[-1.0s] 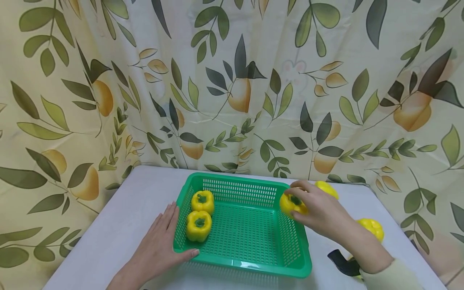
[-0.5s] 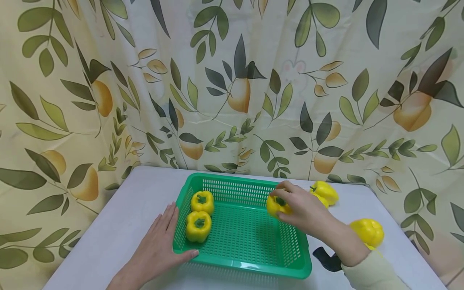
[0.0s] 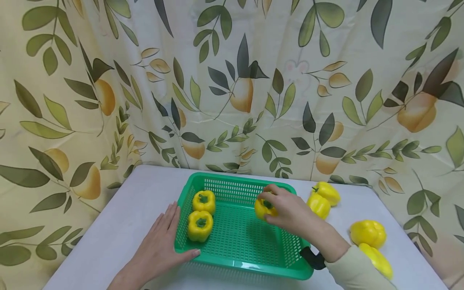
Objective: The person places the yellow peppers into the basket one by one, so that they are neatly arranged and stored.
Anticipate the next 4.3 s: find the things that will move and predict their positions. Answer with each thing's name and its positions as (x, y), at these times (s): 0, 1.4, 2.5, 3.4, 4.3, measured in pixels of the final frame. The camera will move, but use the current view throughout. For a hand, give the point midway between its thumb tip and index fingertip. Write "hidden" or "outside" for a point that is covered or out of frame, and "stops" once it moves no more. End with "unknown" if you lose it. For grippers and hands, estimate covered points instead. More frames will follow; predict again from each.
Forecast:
yellow bell pepper: (265, 209) (235, 212) (225, 211) stops
right hand: (268, 208) (240, 210) (230, 208) (253, 200) (288, 198)

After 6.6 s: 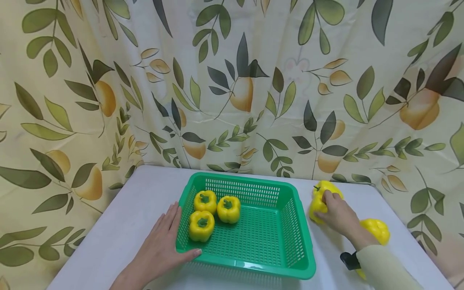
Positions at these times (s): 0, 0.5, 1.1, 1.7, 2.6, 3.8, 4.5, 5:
yellow bell pepper: (319, 208) (318, 212) (320, 215) (323, 211) (322, 199) (296, 198) (274, 204) (259, 212)
right hand: (326, 208) (323, 208) (323, 210) (326, 206) (325, 196) (300, 197) (276, 208) (262, 216)

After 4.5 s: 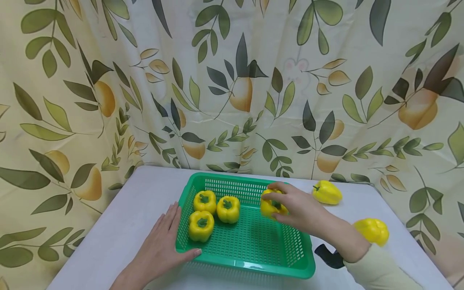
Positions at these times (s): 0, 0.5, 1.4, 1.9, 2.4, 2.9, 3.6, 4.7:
yellow bell pepper: (273, 204) (258, 212) (232, 229) (224, 230) (225, 231) stops
right hand: (275, 207) (262, 216) (235, 234) (228, 236) (228, 236) (230, 233) (231, 232) (279, 212)

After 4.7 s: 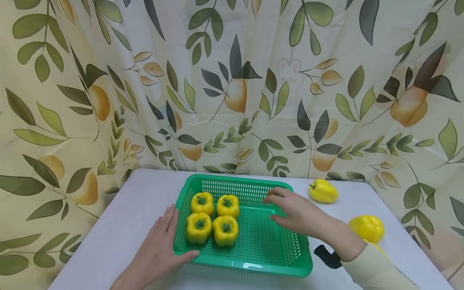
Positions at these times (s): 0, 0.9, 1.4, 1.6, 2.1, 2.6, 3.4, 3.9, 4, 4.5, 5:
yellow bell pepper: (368, 229) (368, 229) (368, 229) (368, 229) (368, 229) (358, 225) (353, 223) (344, 220) (344, 221) (340, 221) (336, 218)
right hand: (275, 211) (312, 211) (329, 216) (336, 218) (355, 224) (364, 225) (360, 223) (349, 218) (348, 217) (345, 220) (341, 217)

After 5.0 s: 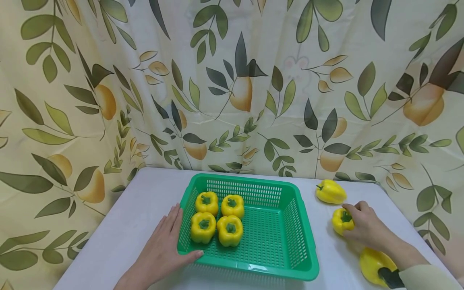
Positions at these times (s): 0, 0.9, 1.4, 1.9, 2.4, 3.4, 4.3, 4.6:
yellow bell pepper: (344, 222) (347, 225) (348, 228) (346, 225) (341, 220) (329, 203) (294, 194) (282, 196)
right hand: (350, 219) (348, 223) (349, 225) (346, 223) (342, 218) (331, 203) (298, 194) (286, 199)

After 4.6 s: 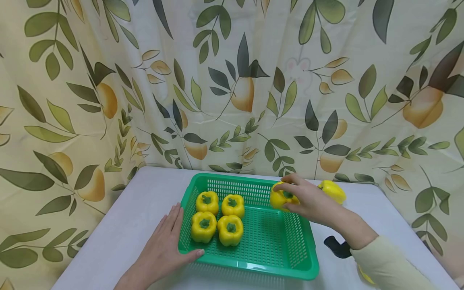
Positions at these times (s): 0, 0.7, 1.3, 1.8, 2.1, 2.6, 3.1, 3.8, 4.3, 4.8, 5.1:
yellow bell pepper: (283, 197) (267, 205) (257, 210) stops
yellow bell pepper: (334, 192) (334, 192) (334, 192) (334, 192) (334, 192) (334, 192) (334, 192) (324, 190) stops
right hand: (287, 199) (271, 206) (261, 209) (257, 211) (257, 208) (269, 196) (297, 187) (323, 189) (330, 190) (328, 194) (331, 194)

